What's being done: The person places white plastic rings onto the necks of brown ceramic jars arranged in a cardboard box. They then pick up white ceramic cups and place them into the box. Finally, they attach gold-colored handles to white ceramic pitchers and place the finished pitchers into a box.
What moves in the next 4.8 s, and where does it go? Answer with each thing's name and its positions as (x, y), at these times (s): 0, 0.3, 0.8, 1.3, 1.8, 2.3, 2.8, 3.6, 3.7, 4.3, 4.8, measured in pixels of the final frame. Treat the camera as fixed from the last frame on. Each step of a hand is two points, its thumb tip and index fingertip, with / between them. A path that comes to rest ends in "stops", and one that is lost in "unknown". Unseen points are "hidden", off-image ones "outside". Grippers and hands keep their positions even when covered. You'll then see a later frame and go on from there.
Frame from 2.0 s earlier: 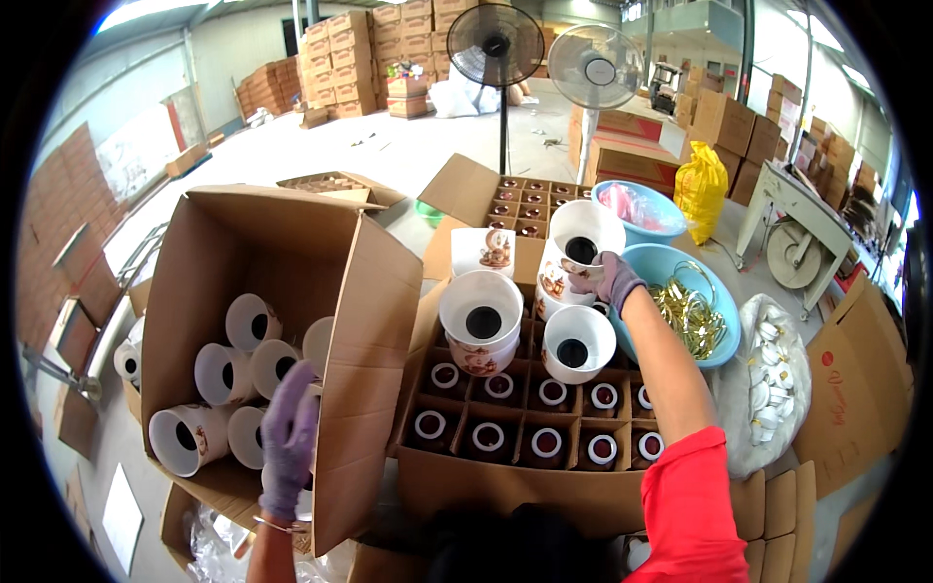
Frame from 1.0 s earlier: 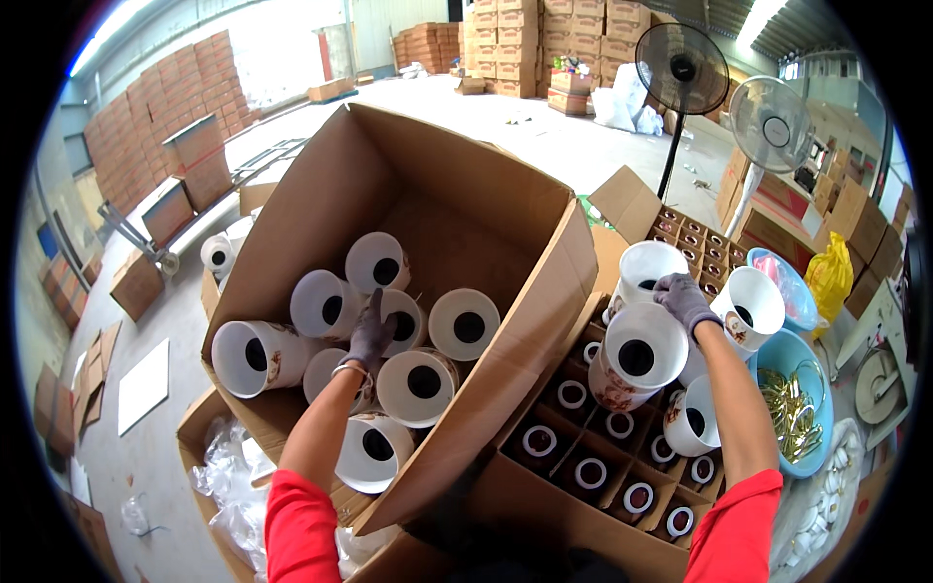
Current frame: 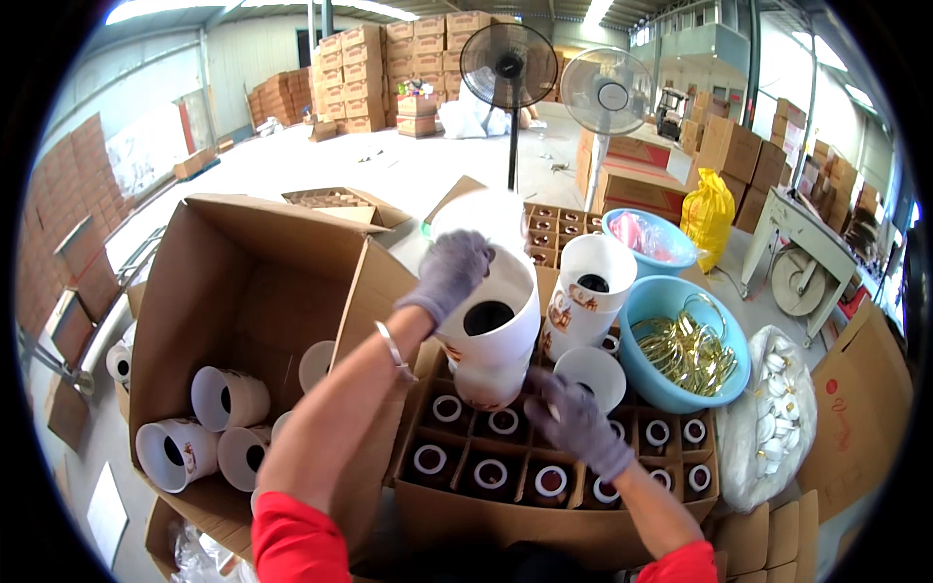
white printed cup: (478, 222) (473, 247) (481, 254) stops
white printed cup: (488, 309) (489, 320) (483, 330) stops
white printed cup: (229, 398) (229, 398) (229, 398) (213, 361) (556, 412) (599, 370) (586, 384) stops
white printed cup: (286, 431) (286, 431) (286, 431) (286, 431) (286, 431) (286, 431) (226, 370) (617, 342) (615, 347) stops
left hand: (488, 257)/(484, 263) (498, 286)/(491, 280) (208, 332)/(205, 338) (231, 369)/(223, 365) (467, 503)/(489, 478) (301, 465)/(278, 445) (207, 409)/(197, 392) (314, 519)/(310, 497) (275, 510)/(271, 489) (288, 491)/(271, 457) (297, 475)/(314, 465)
right hand: (532, 407)/(536, 373) (549, 449)/(552, 414) (541, 483)/(540, 452) (522, 510)/(522, 478) (584, 473)/(590, 470) (583, 421)/(588, 392) (496, 508)/(480, 484) (614, 392)/(614, 364) (608, 410)/(610, 377) (469, 569)/(455, 549) (485, 572)/(474, 554)

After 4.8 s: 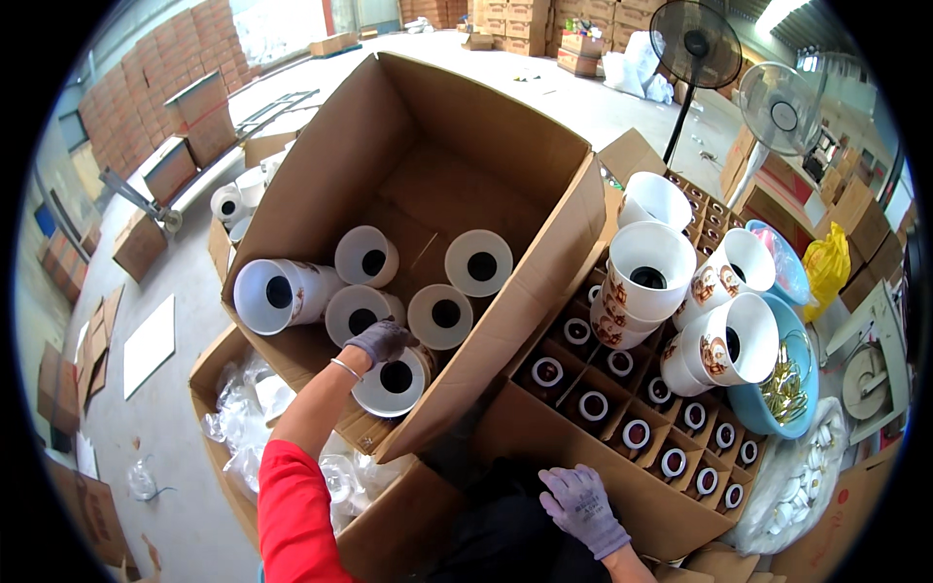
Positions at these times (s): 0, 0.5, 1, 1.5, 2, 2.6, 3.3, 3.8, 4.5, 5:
white printed cup: (392, 380) (381, 369) (610, 471) (609, 364) (589, 377) stops
white printed cup: hidden hidden (420, 374) (420, 374) (405, 368) (367, 308) (599, 330) stops
white printed cup: (363, 316) (363, 316) (363, 316) (363, 316) (363, 316) (363, 316) (363, 316) (352, 330) (665, 413) (647, 414)
left hand: (392, 349)/(411, 344) (336, 377)/(329, 336) (546, 506)/(560, 436) (392, 353)/(399, 327) (401, 353)/(400, 330) (318, 296)/(321, 296) (455, 291)/(466, 285) (356, 341)/(355, 340) (634, 455)/(640, 447) (363, 475)/(345, 452)
right hand: (542, 497)/(544, 476) (482, 516)/(519, 446) (620, 485)/(624, 454) (637, 377)/(627, 365) (577, 473)/(587, 448) (561, 469)/(581, 437) (591, 443)/(590, 423) (560, 481)/(564, 457) (575, 524)/(589, 501) (520, 511)/(529, 480)

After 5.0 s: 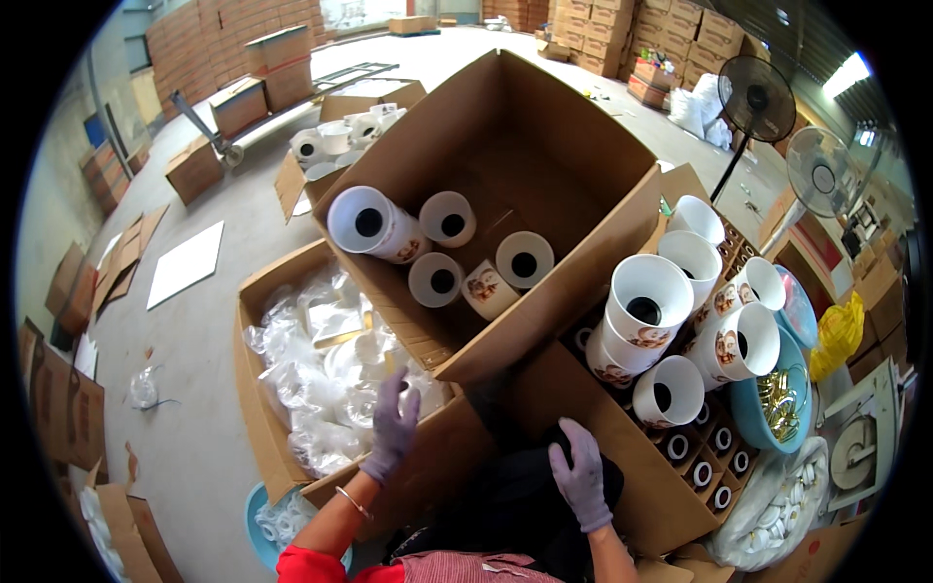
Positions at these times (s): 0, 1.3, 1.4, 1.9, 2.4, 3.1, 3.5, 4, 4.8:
large open cardboard box of cups: (488, 211) (90, 301) (96, 322) (169, 463) (176, 459) stops
cardboard box of white pitchers: (338, 364) (338, 364) (338, 364) (338, 364) (348, 364) (370, 387) (361, 390) (398, 384) (409, 379)
bunch of clear plastic bags: (335, 367) (335, 367) (335, 367) (335, 367) (335, 367) (335, 367) (335, 367) (335, 367) (399, 425)
left hand: (421, 391)/(409, 368) (140, 439)/(142, 434) (147, 454)/(149, 451) (196, 482)/(200, 478) (360, 474)/(354, 459) (381, 486)/(366, 451) (322, 471)/(294, 454) (343, 445)/(322, 424) (360, 414)/(366, 403)
right hand: (555, 447)/(568, 420) (295, 413)/(285, 352) (361, 438)/(353, 388) (510, 452)/(516, 419) (457, 424)/(450, 404) (484, 413)/(488, 396) (485, 392)/(485, 383) (518, 415)/(522, 408) (467, 428)/(462, 409)

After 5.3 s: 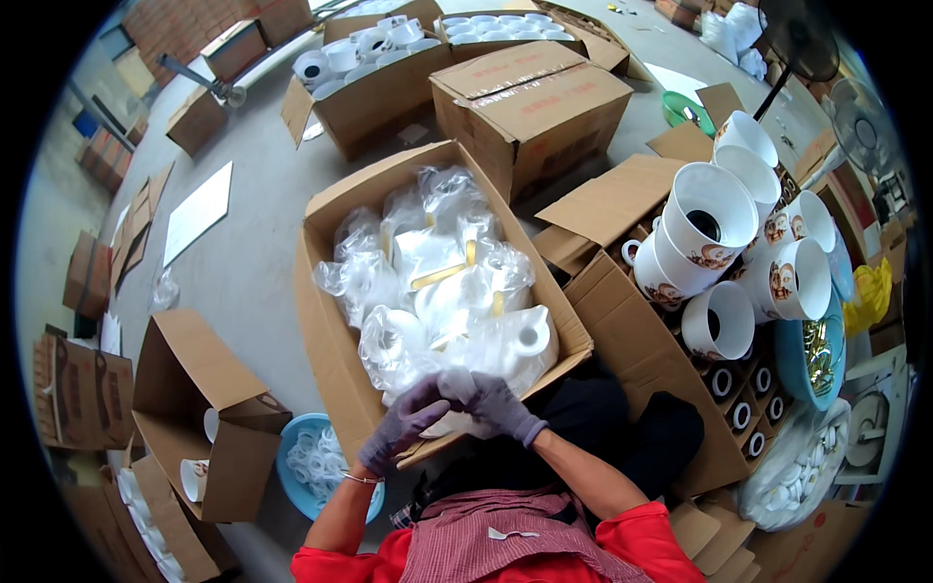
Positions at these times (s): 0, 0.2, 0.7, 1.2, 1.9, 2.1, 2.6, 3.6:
bunch of clear plastic bags: (445, 376) (459, 365) (506, 354) (520, 366) (506, 361) (507, 362) (490, 373) (497, 344)
left hand: (455, 407)/(459, 380) (469, 402)/(447, 327) (520, 382)/(523, 362) (469, 316)/(467, 275) (460, 294)/(456, 283) (475, 327)/(467, 308) (482, 342)/(489, 326) (437, 260)/(441, 256)
right hand: (449, 410)/(455, 396) (471, 368)/(483, 360) (511, 383)/(530, 353) (553, 388)/(540, 369) (548, 374)/(542, 336) (542, 372)/(536, 329) (533, 380)/(533, 353) (514, 383)/(511, 355)

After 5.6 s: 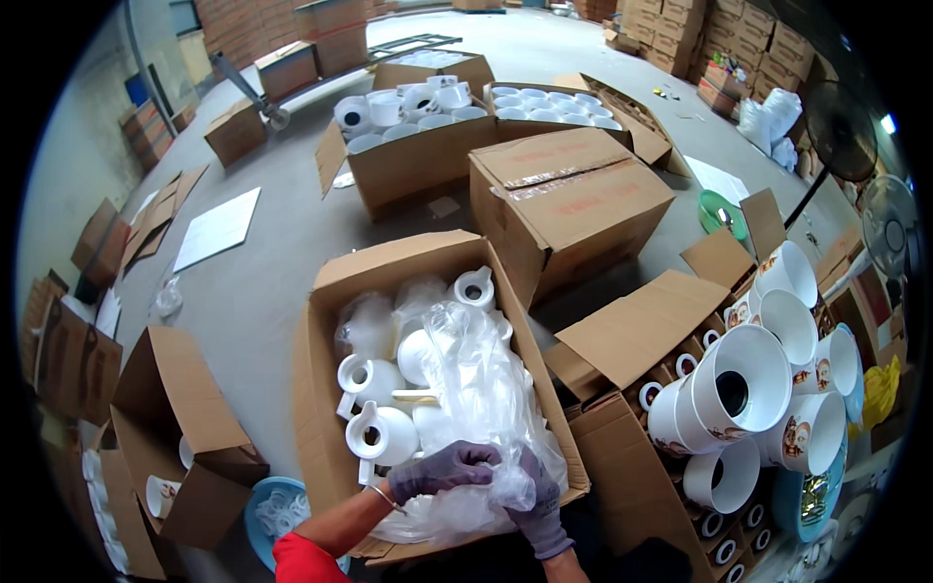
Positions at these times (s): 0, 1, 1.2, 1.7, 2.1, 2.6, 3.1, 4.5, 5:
bunch of clear plastic bags: (478, 423) (443, 413) (470, 465) (453, 512) (538, 545) (600, 564) (593, 535) (627, 565) (654, 581)
white pitcher body: hidden hidden hidden hidden hidden hidden (523, 562) (523, 562) (499, 532)
left hand: (491, 476)/(497, 468) (427, 432)/(425, 422) (456, 519)/(468, 495) (408, 522)/(420, 516) (514, 563)/(530, 552) outside/(652, 567) (603, 578)/(646, 537) (515, 535)/(524, 518) (466, 505)/(486, 457)
right hand: (492, 492)/(517, 453) (490, 493)/(480, 486) (472, 527)/(464, 516) (445, 570)/(459, 540) outside/(591, 580) (649, 569)/(664, 558) (643, 564)/(648, 564) outside outside

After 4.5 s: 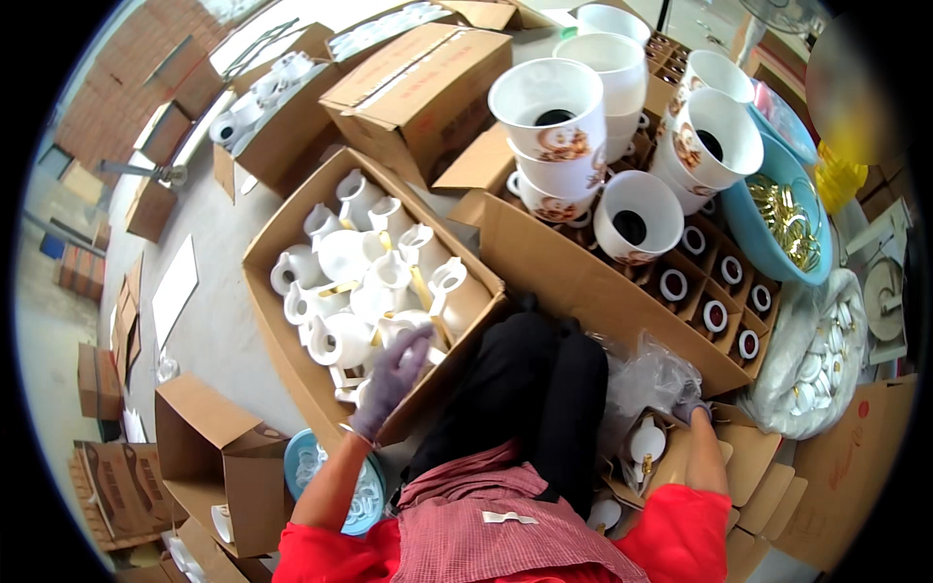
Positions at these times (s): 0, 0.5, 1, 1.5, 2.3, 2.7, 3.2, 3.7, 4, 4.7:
white pitcher body: (408, 338) (383, 337) (599, 424) (606, 448) (567, 462) (558, 462) (548, 483) (537, 488) (531, 498) (562, 463)
thin gold ring: hidden hidden hidden hidden (552, 439) (548, 434) (534, 470) (530, 477) (526, 485) (608, 412)
left hand: (437, 356)/(442, 339) (386, 348)/(377, 296) (504, 403)/(515, 362) (544, 462)/(541, 377) (494, 424)/(521, 388) (511, 423)/(517, 387) (495, 444)/(513, 426) (513, 467)/(518, 431) (506, 468)/(517, 439) (473, 416)/(501, 369)
right hand: (669, 402)/(679, 398) (647, 392)/(659, 367) (597, 455)/(613, 435) (789, 233)/(797, 221) (607, 433)/(608, 439) (595, 425)/(598, 425) (586, 461)/(568, 439) (580, 460)/(564, 440) (553, 478)/(562, 453) (612, 451)/(591, 443)

